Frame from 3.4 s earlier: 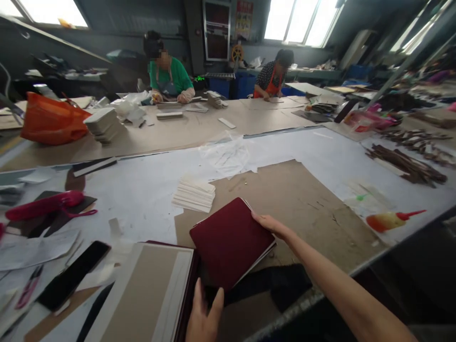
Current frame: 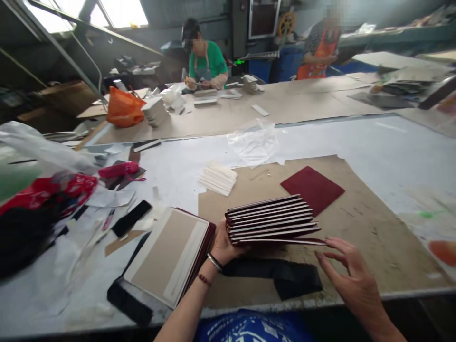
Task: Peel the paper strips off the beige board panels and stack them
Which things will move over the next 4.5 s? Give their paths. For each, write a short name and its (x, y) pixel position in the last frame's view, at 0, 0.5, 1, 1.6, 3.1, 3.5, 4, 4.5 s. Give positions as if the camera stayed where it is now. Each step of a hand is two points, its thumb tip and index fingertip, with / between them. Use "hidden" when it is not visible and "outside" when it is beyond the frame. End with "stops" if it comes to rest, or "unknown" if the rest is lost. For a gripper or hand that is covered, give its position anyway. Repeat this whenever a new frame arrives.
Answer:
stack of maroon board panels: (272, 221) (259, 224) (257, 223) (257, 223) (253, 226) stops
right hand: (315, 253)/(318, 240) (308, 256)/(321, 236) (305, 249)/(312, 232) (306, 241)/(316, 234) (298, 235)/(309, 206) (297, 234)/(304, 210) (296, 233)/(304, 215) (297, 232)/(307, 215)

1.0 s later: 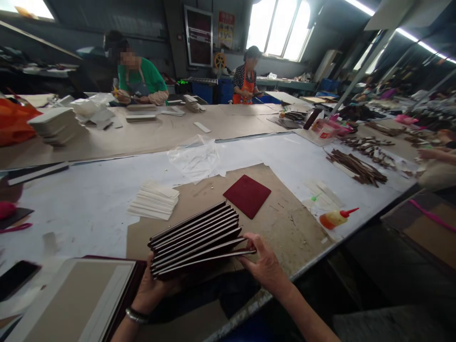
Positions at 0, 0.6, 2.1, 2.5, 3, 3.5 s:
left hand: (160, 255)/(175, 251) (158, 256)/(176, 261) (157, 264)/(179, 270) (158, 267)/(176, 274) (158, 270)/(175, 274) (153, 264)/(169, 256)
right hand: (241, 255)/(243, 237) (239, 248)/(246, 238) (233, 243)/(238, 213) (233, 243)/(235, 218) (231, 242)/(236, 222) (232, 241)/(237, 223)

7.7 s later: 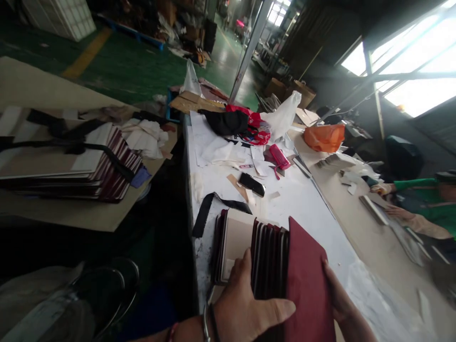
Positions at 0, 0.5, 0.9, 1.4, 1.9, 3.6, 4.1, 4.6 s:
stack of maroon board panels: (289, 280) (297, 295) outside outside outside outside outside outside
single maroon board panel: hidden hidden hidden outside outside (329, 266) (305, 257) (253, 269)
left hand: (294, 309)/(272, 249) outside/(258, 257) outside/(313, 327) outside/(311, 322) outside outside outside outside

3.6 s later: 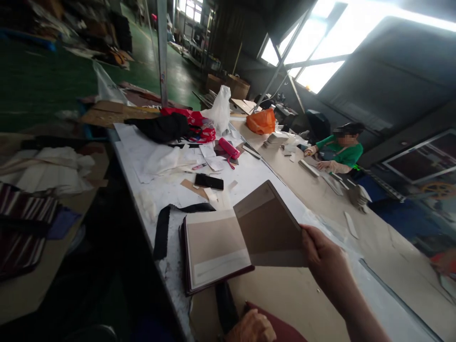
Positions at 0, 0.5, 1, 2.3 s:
stack of maroon board panels: (278, 328) (274, 324) (276, 326) outside
single maroon board panel: (269, 228) (256, 229) (217, 261) (220, 247)
right hand: (302, 234)/(295, 229) (283, 235)/(283, 230) (257, 246)/(251, 248) (248, 251)/(253, 258)

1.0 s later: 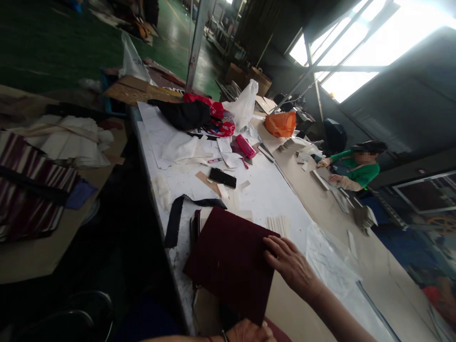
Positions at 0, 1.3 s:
stack of maroon board panels: (274, 332) outside
single maroon board panel: (232, 263) (235, 249)
right hand: (274, 256)/(266, 256) (258, 256)/(262, 264)

